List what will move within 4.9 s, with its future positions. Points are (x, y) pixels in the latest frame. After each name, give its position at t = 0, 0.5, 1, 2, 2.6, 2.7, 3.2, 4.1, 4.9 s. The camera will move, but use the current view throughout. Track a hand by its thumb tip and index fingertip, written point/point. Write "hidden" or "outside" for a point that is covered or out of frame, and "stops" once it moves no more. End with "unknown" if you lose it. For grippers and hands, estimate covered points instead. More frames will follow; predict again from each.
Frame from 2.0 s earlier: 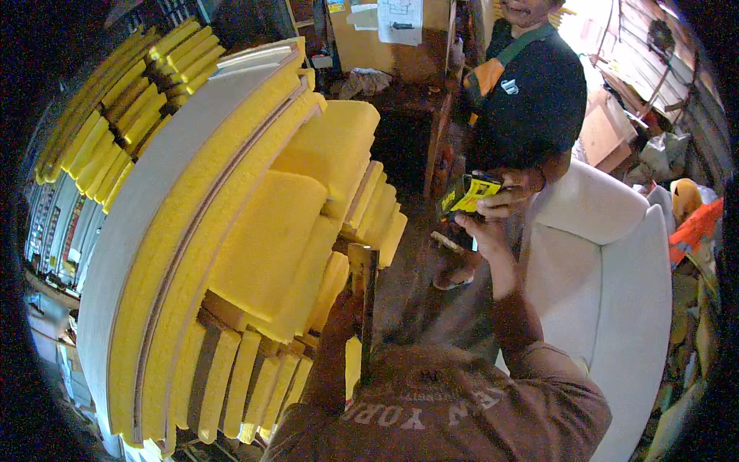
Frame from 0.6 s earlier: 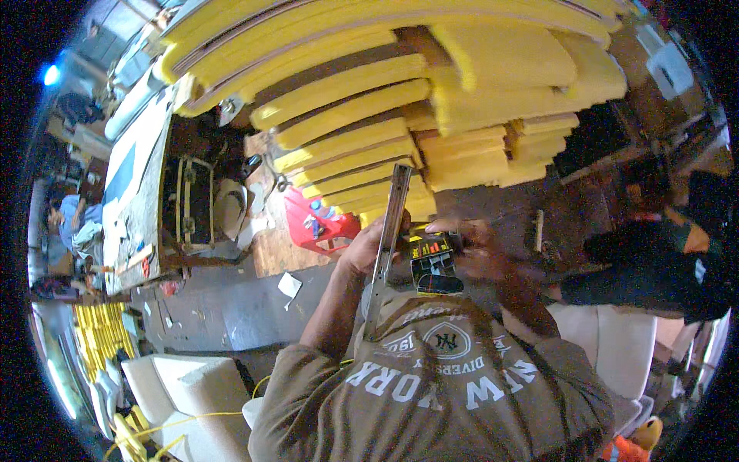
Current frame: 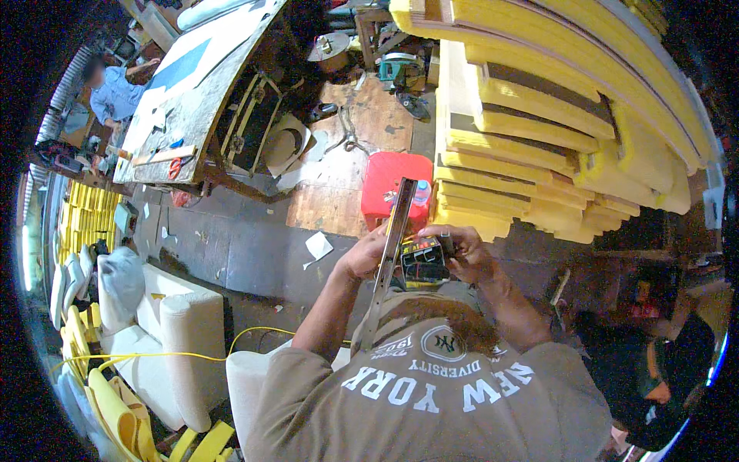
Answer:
metal staple gun with yellow trim: (395, 237) (375, 211) (356, 212) (223, 169) (242, 72) (245, 63) (273, 42) (321, 2) outside
black and yellow staple box: (424, 258) (402, 227) (379, 216) (236, 132) (256, 44) (260, 35) (291, 22) outside outside
strip of staples: (448, 245) (434, 203) (402, 182) hidden hidden hidden (283, 20) outside outside
left hand: (402, 240)/(411, 228) (384, 206)/(398, 202) (363, 202)/(378, 197) (225, 156)/(237, 153) (245, 65)/(253, 68) (249, 56)/(254, 59) (278, 38)/(279, 41) (326, 0)/(329, 4) outside
right hand: (439, 266)/(422, 238) (423, 230)/(410, 204) (397, 209)/(379, 189) (235, 137)/(233, 141) (258, 45)/(257, 50) (264, 36)/(262, 40) (295, 14)/(293, 18) outside outside

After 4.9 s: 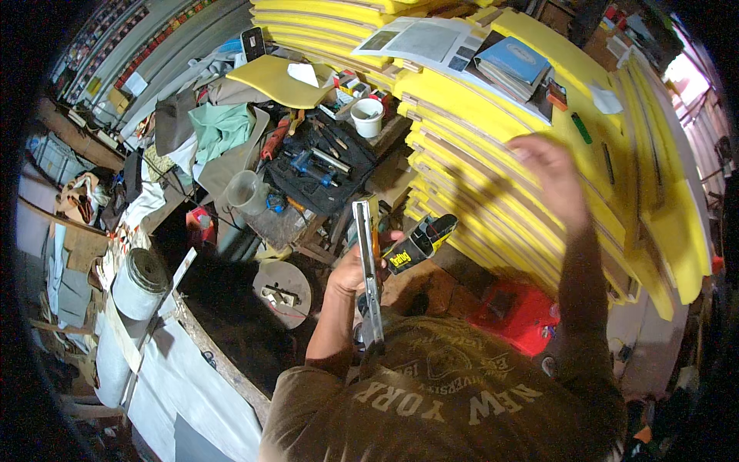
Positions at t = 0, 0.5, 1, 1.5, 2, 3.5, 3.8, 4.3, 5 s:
metal staple gun with yellow trim: (368, 256) (351, 228) (364, 219) (376, 208) (401, 217) (412, 218) (412, 219) (401, 212) (379, 215)
black and yellow staple box: (416, 246) (396, 221) (405, 214) (419, 201) (443, 204) (453, 212) (452, 213) (443, 216) (424, 220)
strip of staples: hidden hidden hidden (457, 145) (405, 181) (414, 188) (411, 193) (412, 179) (472, 176)
left hand: (388, 262)/(392, 233) (373, 240)/(381, 208) (384, 231)/(388, 199) (392, 220)/(401, 194) (411, 217)/(425, 199) (419, 221)/(427, 207) (417, 224)/(427, 207) (414, 224)/(425, 206) (396, 231)/(409, 200)
right hand: (523, 156)/(515, 151) (438, 227)/(444, 222) (429, 195)/(435, 189) (486, 119)/(489, 124) (413, 149)/(424, 154) (420, 162)/(424, 166) (417, 160)/(423, 164) (417, 146)/(423, 145) (503, 163)/(502, 149)

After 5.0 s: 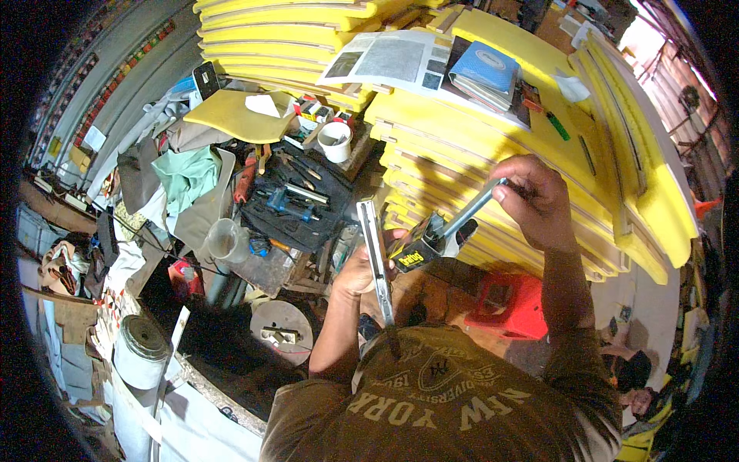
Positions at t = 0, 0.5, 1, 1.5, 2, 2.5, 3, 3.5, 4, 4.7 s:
metal staple gun with yellow trim: (375, 252) (375, 252) (373, 255) (373, 246) (380, 244) (383, 242) (385, 242) (392, 249) (378, 244) (382, 244)
black and yellow staple box: (420, 248) (418, 246) (414, 249) (413, 234) (418, 230) (417, 224) (426, 234) (435, 243) (416, 237) (424, 234)
strip of staples: (471, 209) (474, 221) (470, 227) (548, 164) (587, 153) (582, 161) (586, 149) (504, 212) (535, 161) (553, 128)
left hand: (396, 266)/(401, 231) (394, 262)/(399, 229) (392, 265)/(396, 232) (391, 256)/(391, 228) (393, 252)/(399, 228) (393, 244)/(392, 235) (403, 250)/(407, 224) (412, 260)/(418, 229) (392, 256)/(399, 230) (394, 259)/(403, 231)
right hand: (500, 191)/(497, 177) (501, 219)/(502, 205) (498, 225)/(495, 211) (578, 169)/(586, 160) (597, 164)/(597, 167) (579, 176)/(586, 175) (594, 177)/(597, 170) (541, 211)/(540, 196) (589, 142)/(592, 145) (555, 136)/(559, 144)

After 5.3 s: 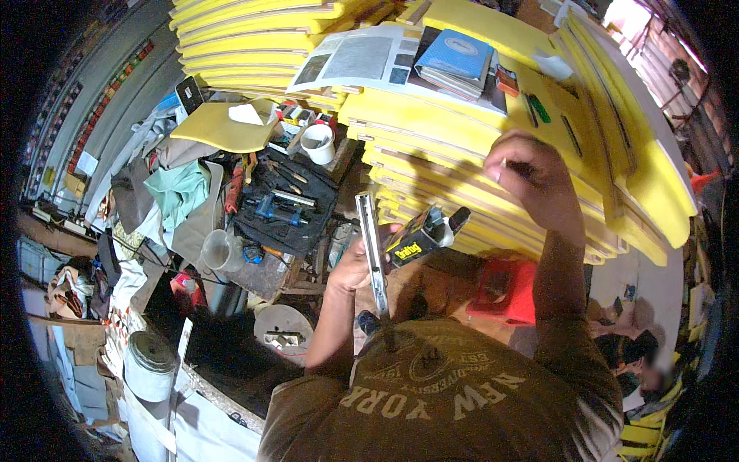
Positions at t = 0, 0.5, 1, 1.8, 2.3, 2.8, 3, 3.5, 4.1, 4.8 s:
metal staple gun with yellow trim: (372, 248) (368, 249) (369, 245) (396, 256) (402, 253) (398, 252) (401, 256) (403, 243) (395, 248) (399, 238)
black and yellow staple box: (416, 241) (411, 241) (410, 233) (443, 247) (449, 246) (441, 247) (446, 248) (443, 245) (435, 243) (440, 227)
strip of staples: hidden hidden (442, 199) (390, 227) (394, 228) (407, 223) (425, 227) (556, 114) (537, 113) (534, 111)
left hand: (390, 258)/(397, 225) (384, 257)/(388, 225) (385, 249)/(391, 222) (409, 263)/(419, 236) (411, 263)/(423, 238) (408, 258)/(417, 237) (413, 260)/(425, 238) (416, 256)/(425, 234) (407, 256)/(416, 235) (405, 246)/(417, 226)
right hand: (486, 182)/(484, 174) (451, 227)/(445, 215) (472, 183)/(469, 178) (409, 189)/(403, 188) (411, 192)/(406, 186) (414, 196)/(411, 192) (430, 206)/(427, 202) (564, 134)/(565, 134) (533, 122)/(539, 126) (545, 186)/(543, 186)

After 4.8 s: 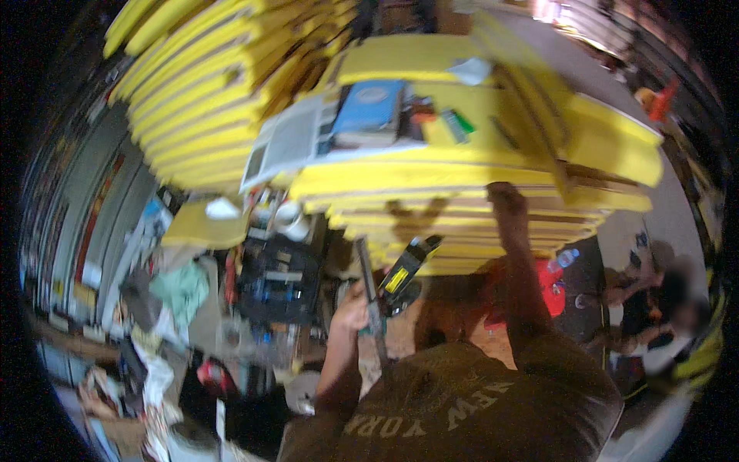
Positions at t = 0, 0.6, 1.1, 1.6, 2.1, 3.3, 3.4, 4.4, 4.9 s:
metal staple gun with yellow trim: (371, 289) (359, 291) (344, 301) (339, 308) (332, 318) (357, 307) (357, 307) (364, 301) (365, 297)
black and yellow staple box: (405, 268) (401, 275) (385, 288) (378, 296) (384, 309) (392, 287) (393, 286) (393, 284) (397, 280)
strip of staples: hidden hidden hidden hidden (408, 264) (345, 296) (345, 295) (356, 281) (359, 277)
left hand: (377, 295)/(386, 274) (376, 296)/(378, 268) (364, 305)/(364, 276) (358, 311)/(358, 280) (353, 325)/(353, 289) (368, 306)/(368, 289) (369, 305)/(368, 287) (371, 299)/(373, 282) (372, 298)/(374, 277)
right hand: (492, 193)/(491, 193) (426, 238)/(426, 233) (398, 288)/(394, 276) (390, 298)/(382, 285) (449, 251)/(461, 227) (331, 266)/(336, 257) (332, 266)/(336, 258) (350, 262)/(347, 254) (354, 264)/(355, 257)

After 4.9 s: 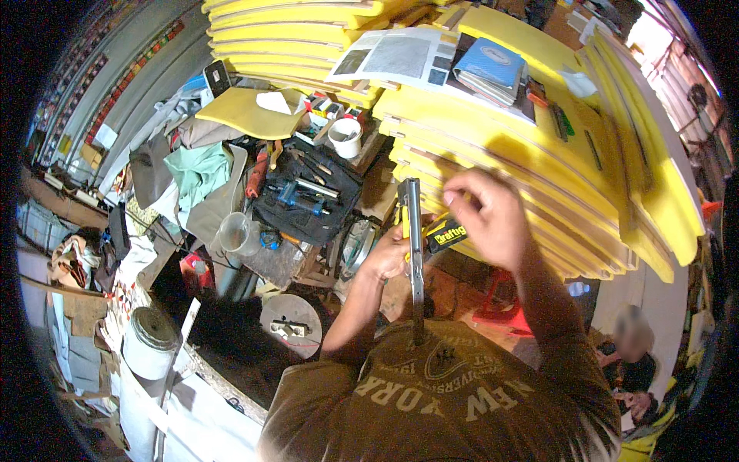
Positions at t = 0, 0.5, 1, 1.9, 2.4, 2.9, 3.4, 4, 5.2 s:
metal staple gun with yellow trim: (412, 239) (402, 245) (402, 233) (394, 223) (419, 215) (386, 219) (368, 230) (404, 211) (388, 196)
black and yellow staple box: (446, 234) (435, 226) (447, 207) (496, 65) stops
strip of staples: (413, 216) hidden hidden hidden hidden (446, 212) (590, 128) (584, 142) hidden
left hand: (421, 242)/(427, 222) (407, 242)/(410, 229) (413, 231)/(416, 213) (406, 223)/(406, 210) (413, 219)/(407, 208) (393, 223)/(388, 221) (378, 226)/(382, 218) (414, 216)/(417, 202) (400, 196)/(404, 187)
right hand: (448, 197)/(449, 191) (439, 216)/(456, 195) (456, 204)/(458, 185) (504, 89)/(522, 88) (451, 204)/(431, 203) (453, 202)/(442, 206) (581, 130)/(593, 142) (530, 91)/(531, 94) (583, 111)/(577, 109)

